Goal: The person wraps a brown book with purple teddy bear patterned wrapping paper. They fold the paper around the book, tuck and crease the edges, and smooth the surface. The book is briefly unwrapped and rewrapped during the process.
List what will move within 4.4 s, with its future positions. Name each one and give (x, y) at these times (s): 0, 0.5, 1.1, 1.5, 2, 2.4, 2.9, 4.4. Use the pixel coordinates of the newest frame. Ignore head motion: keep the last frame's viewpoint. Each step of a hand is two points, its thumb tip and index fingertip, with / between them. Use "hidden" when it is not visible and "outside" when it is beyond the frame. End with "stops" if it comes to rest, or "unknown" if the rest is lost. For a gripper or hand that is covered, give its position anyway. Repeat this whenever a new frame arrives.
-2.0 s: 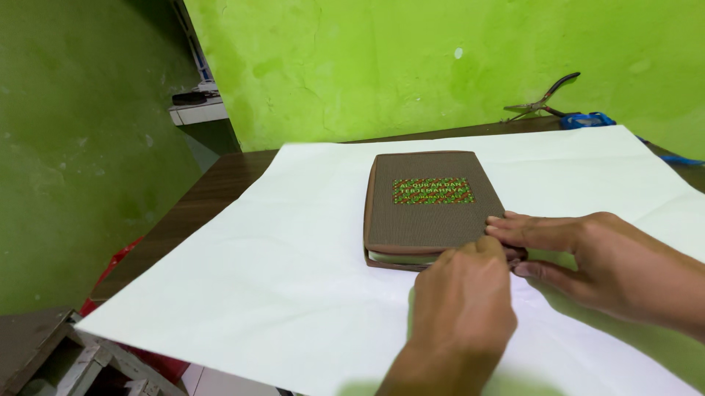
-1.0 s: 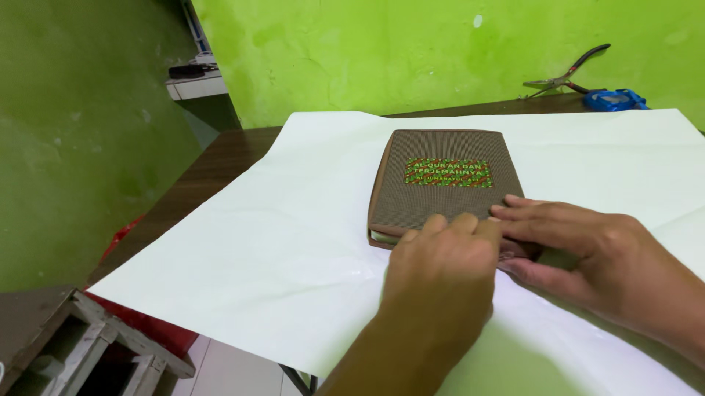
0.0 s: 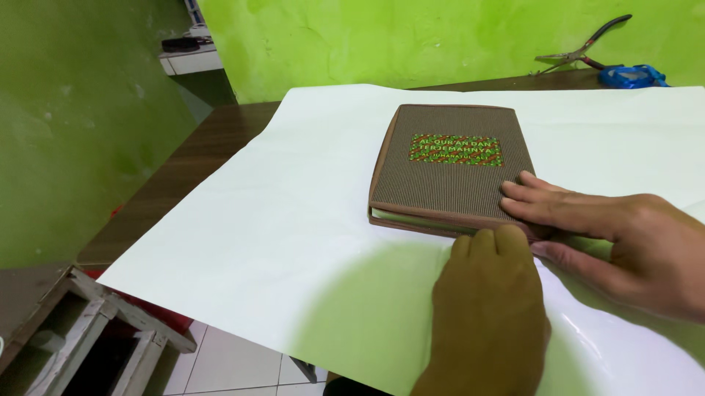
left hand: (527, 297)/(516, 261) (538, 259)/(517, 250) (516, 248)/(506, 256) (511, 240)/(490, 247) (519, 258)/(497, 254) (522, 260)/(506, 255) (510, 266)/(507, 247) (525, 262)/(513, 246)
right hand: (546, 254)/(513, 203) (547, 256)/(511, 205) (547, 256)/(508, 206) (540, 250)/(516, 208) (527, 236)/(519, 206) (525, 235)/(523, 204) (525, 231)/(520, 204) (541, 250)/(506, 203)

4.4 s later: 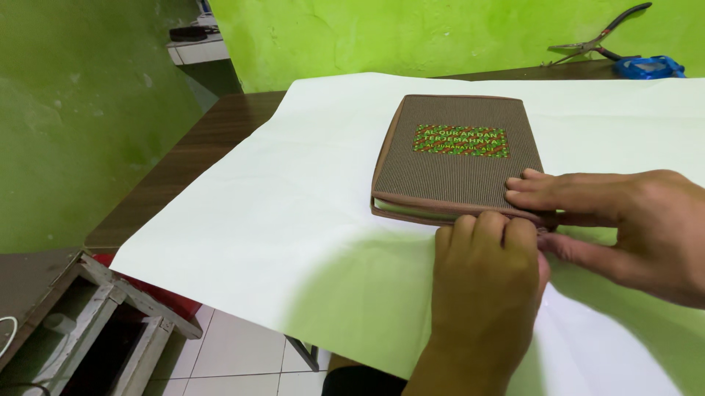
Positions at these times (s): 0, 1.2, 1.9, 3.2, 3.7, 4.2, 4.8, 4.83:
brown zippered book: (460, 157) (461, 158) (449, 154) (453, 171) (449, 171) (459, 177) stops
left hand: (536, 254)/(524, 237) (455, 232)/(462, 227) (362, 217)/(361, 217) (380, 230)/(325, 173) (403, 216)/(335, 146) (405, 216)/(335, 153) (422, 201)/(344, 200) (422, 201)/(344, 199)
right hand: (553, 243)/(519, 193) (552, 241)/(523, 194) (412, 239)/(389, 171) (379, 221)/(377, 211) (377, 209)/(372, 198) (356, 188)/(367, 184) (371, 195)/(386, 200) (372, 196)/(385, 200)

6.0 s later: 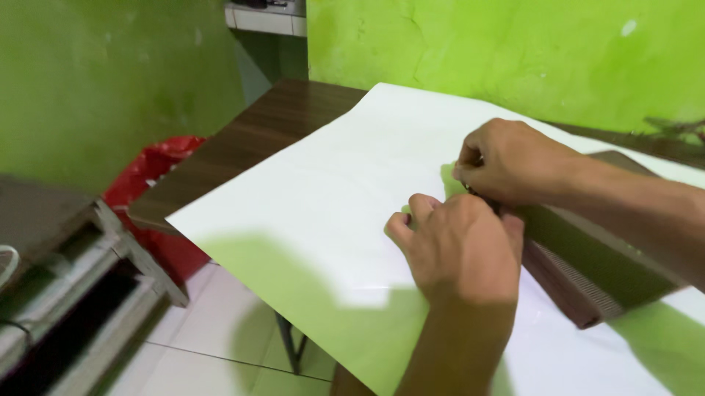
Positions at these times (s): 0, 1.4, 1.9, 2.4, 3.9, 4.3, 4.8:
brown zippered book: (584, 233) outside outside (600, 171) (432, 114) (484, 191) (521, 185)
left hand: (512, 217)/(476, 229) (602, 273)/outside (636, 286)/outside (484, 252)/(531, 169) (277, 141)/(312, 131) (365, 199)/(359, 189) (457, 205)/(413, 197)
right hand: (455, 174)/(466, 173) outside outside (669, 122)/(648, 134) (557, 63)/(484, 89) (550, 221)/(543, 191) (569, 135)/(540, 151)

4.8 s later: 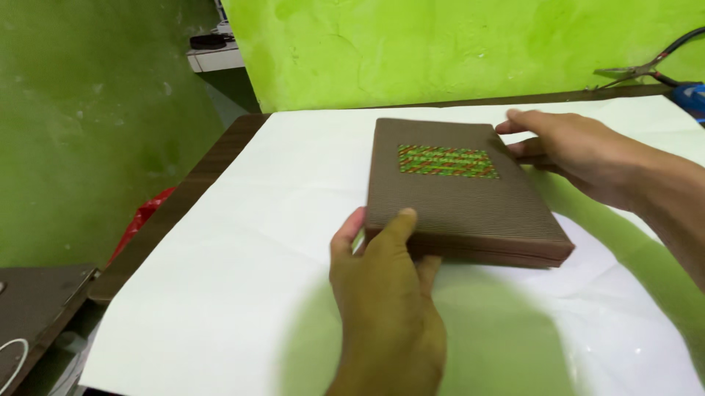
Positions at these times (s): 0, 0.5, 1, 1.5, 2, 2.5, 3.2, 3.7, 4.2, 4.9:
brown zippered book: (454, 187) (467, 181) (470, 182) (477, 181) (490, 171) (488, 183) (476, 147) stops
purple teddy bear wrapping paper: (408, 242) (408, 242) (408, 242) (408, 242) (408, 242) (408, 242) (408, 242) (403, 218) (446, 206) (448, 201)
left hand: (402, 216)/(372, 213) (394, 206)/(385, 208) (432, 224)/(407, 184) (427, 247)/(396, 179) (450, 251)/(411, 169) (451, 259)/(408, 171) (506, 252)/(456, 171) (533, 326)/(520, 292) (448, 231)/(455, 197) (468, 235)/(478, 190)
right hand: (513, 123)/(498, 140) (508, 155)/(510, 122) (534, 161)/(533, 129) (598, 102)/(570, 120) (607, 186)/(591, 171) (594, 269)/(586, 210) (601, 260)/(584, 210) (657, 102)/(637, 74) (648, 63)/(630, 51) (603, 229)/(603, 213)

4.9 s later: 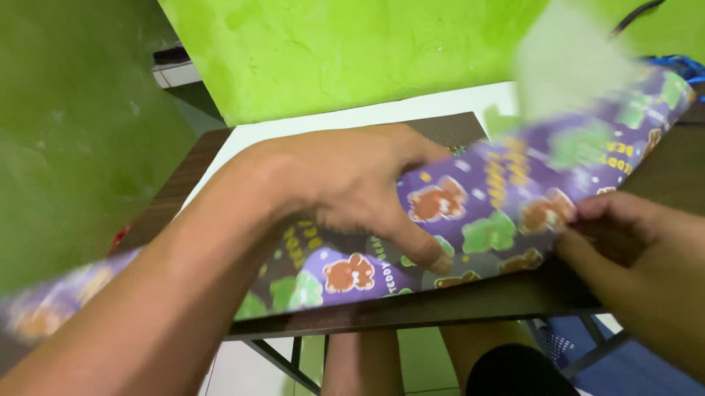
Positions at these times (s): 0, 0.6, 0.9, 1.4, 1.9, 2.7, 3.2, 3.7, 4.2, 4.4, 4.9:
brown zippered book: (449, 136) (449, 136) (449, 136) (449, 136) (449, 136) (449, 136) (449, 136) (458, 143) (462, 147) (447, 151) (433, 160)
purple teddy bear wrapping paper: (402, 225) (429, 200) (413, 207) (379, 211) (377, 215) (386, 210) (399, 218) (432, 215) (460, 213) (462, 212) (448, 221)
left hand: (424, 259)/(435, 208) (457, 211)/(461, 179) (477, 202)/(468, 148) (569, 272)/(551, 200) (568, 289)/(520, 182) (560, 298)/(511, 171) (487, 205)/(469, 171) (492, 167)/(476, 170) (500, 147)/(455, 135) (495, 156)/(450, 145) (490, 150)/(451, 146)
right hand: (566, 232)/(565, 215) (549, 243)/(583, 208) (548, 235)/(606, 202) (627, 233)/(643, 204) (618, 219)/(599, 222) (613, 263)/(619, 231) (580, 309)/(601, 257) (571, 291)/(593, 264) (539, 302)/(571, 262) (517, 318)/(542, 256) (545, 312)/(557, 250)

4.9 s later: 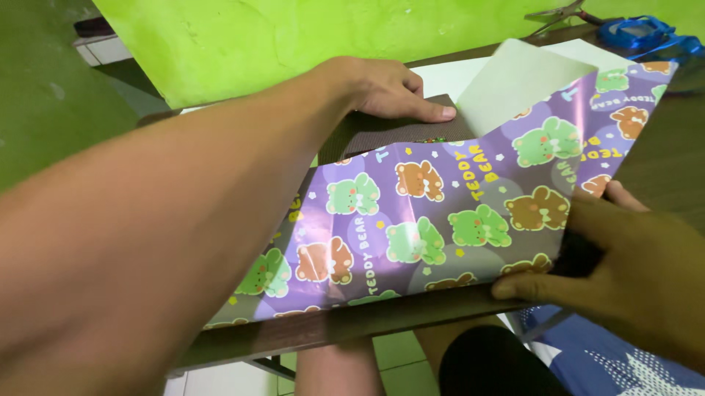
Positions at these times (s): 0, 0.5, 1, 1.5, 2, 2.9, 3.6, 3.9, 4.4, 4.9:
brown zippered book: (391, 131) (392, 136) (395, 145) (395, 145) (395, 145) (395, 145) (395, 145) (395, 145) hidden hidden
purple teddy bear wrapping paper: (402, 198) (400, 198) (378, 191) (367, 198) (371, 200) (367, 196) (353, 196) (336, 197) (318, 211) (310, 215)
left hand: (449, 117)/(411, 115) (516, 106)/(440, 130) (418, 190)/(398, 146) (407, 184)/(338, 130) (406, 189)/(340, 132) (410, 192)/(342, 132) (412, 183)/(343, 129) (406, 178)/(354, 127) (421, 147)/(399, 175) (402, 178)/(380, 192)
right hand: (507, 284)/(519, 219) (508, 285)/(519, 229) (526, 290)/(542, 263) (568, 305)/(550, 278) (559, 287)/(574, 285) (558, 255)/(556, 231) (537, 284)/(544, 221) (511, 283)/(524, 181) (484, 283)/(480, 162) (427, 179)/(438, 130)

